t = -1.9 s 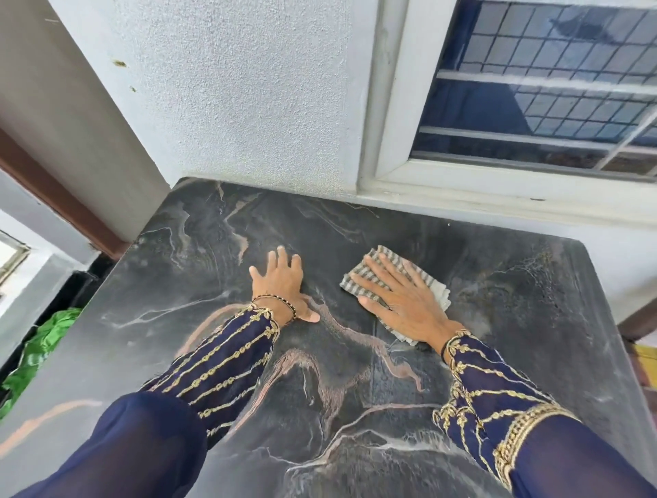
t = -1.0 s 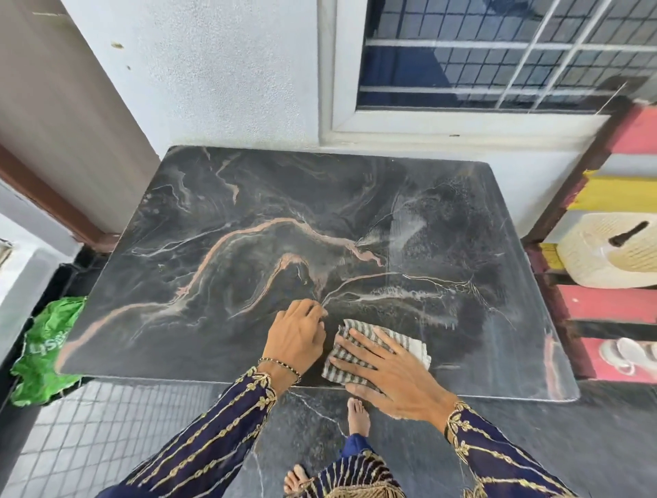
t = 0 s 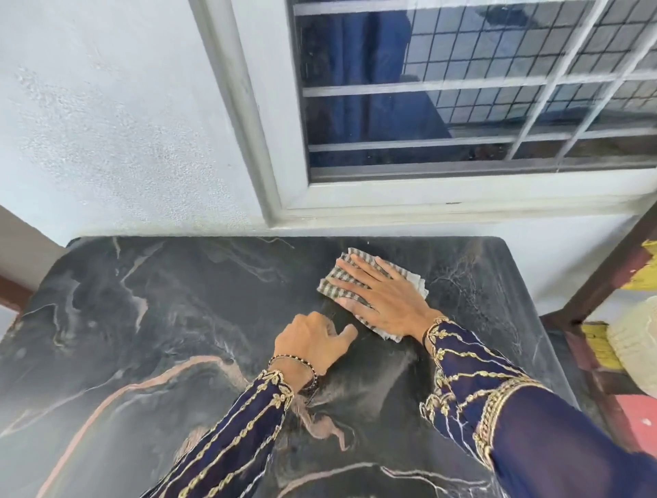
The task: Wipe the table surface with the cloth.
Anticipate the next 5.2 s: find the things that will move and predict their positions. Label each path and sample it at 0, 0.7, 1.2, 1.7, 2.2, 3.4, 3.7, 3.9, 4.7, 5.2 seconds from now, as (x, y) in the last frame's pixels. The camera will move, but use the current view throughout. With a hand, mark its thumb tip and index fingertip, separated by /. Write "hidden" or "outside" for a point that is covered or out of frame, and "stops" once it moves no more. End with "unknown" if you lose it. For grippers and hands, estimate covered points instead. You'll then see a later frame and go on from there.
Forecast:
grey checked cloth: (372, 292) (407, 265) (421, 309) outside outside (450, 261) (462, 258) (474, 258) (558, 488) outside
left hand: (351, 326)/(328, 351) (358, 331)/(336, 342) (358, 334)/(343, 349) outside outside (419, 348)/(392, 320) (419, 348)/(392, 321) (419, 349)/(392, 321) outside/(441, 491) outside
right hand: (345, 300)/(332, 274) (385, 264)/(376, 239) (397, 320)/(389, 287) outside outside (439, 265)/(424, 242) (452, 261)/(439, 236) (459, 256)/(453, 231) outside/(557, 468) outside

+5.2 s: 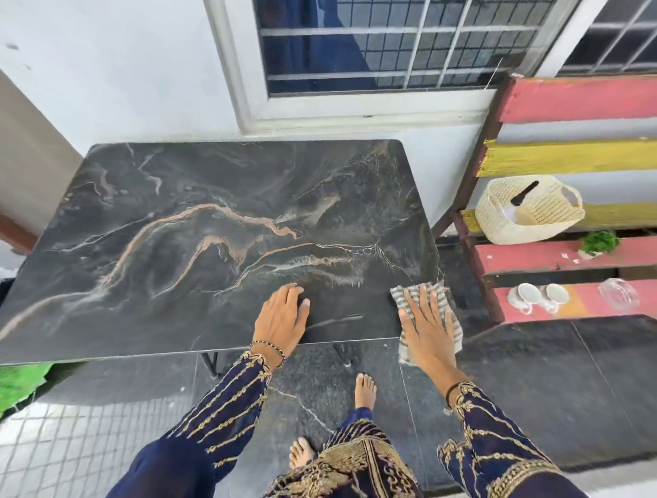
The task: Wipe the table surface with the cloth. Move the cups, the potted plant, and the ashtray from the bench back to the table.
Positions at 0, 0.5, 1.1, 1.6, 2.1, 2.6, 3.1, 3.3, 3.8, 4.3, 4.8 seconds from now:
grey checked cloth: (425, 320) (336, 321) (404, 275) (499, 251) (536, 215) (530, 221) stops
white cup: (525, 297) (525, 297) (525, 297) (525, 297) (525, 297) (525, 297) (527, 296) (523, 291) (488, 233) (289, 238) (169, 270)
white cup: (554, 296) (554, 296) (554, 296) (554, 296) (554, 296) (554, 296) (547, 293) (547, 288) (526, 224) (334, 241) (249, 260)
left hand: (305, 301)/(301, 292) (290, 289)/(289, 290) (397, 242)/(395, 243) (519, 212)/(511, 210) (524, 225)/(519, 230) (525, 267)/(515, 266) (522, 289)/(517, 286) (517, 284)/(513, 280) (482, 229)/(476, 230) (278, 236)/(285, 234) (157, 264)/(165, 267)
right hand: (406, 313)/(412, 289) (332, 304)/(327, 297) (425, 242)/(408, 247) (537, 229)/(535, 227) (571, 188)/(566, 179) (562, 245)/(564, 245) (543, 304)/(543, 287) (540, 296)/(543, 282) (504, 234)/(517, 215) (319, 257)/(329, 223) (243, 278)/(251, 246)

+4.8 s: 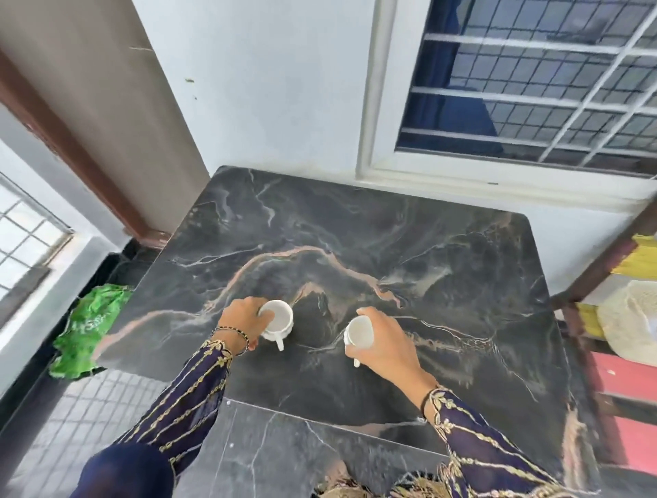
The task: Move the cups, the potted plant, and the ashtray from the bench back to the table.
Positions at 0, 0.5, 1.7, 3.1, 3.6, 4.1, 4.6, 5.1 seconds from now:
small green potted plant: outside outside outside outside outside (653, 347) (475, 265) (374, 210)
clear glass ashtray: outside outside outside outside outside outside (517, 298) (431, 238)
left hand: (266, 310)/(271, 313) (266, 306)/(264, 302) (581, 346)/(568, 333) outside outside outside (488, 271)/(475, 253) (377, 209)/(369, 200)
right hand: (346, 348)/(357, 311) (336, 343)/(351, 310) (592, 353)/(595, 339) outside outside outside (505, 320)/(514, 270) (419, 250)/(425, 217)

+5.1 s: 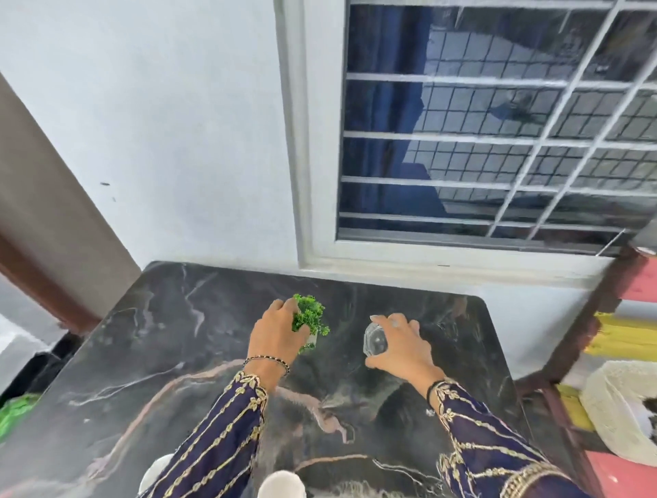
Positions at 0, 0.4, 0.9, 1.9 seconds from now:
small green potted plant: (307, 318) (269, 280) (208, 267) (103, 266)
clear glass ashtray: (380, 340) (364, 315) (377, 319) (377, 319)
left hand: (305, 323)/(298, 311) (279, 303)/(272, 295) (236, 291)/(232, 284) (167, 292)/(160, 268)
right hand: (364, 361)/(370, 317) (349, 329)/(360, 296) (310, 319)/(322, 294) (182, 322)/(192, 300)

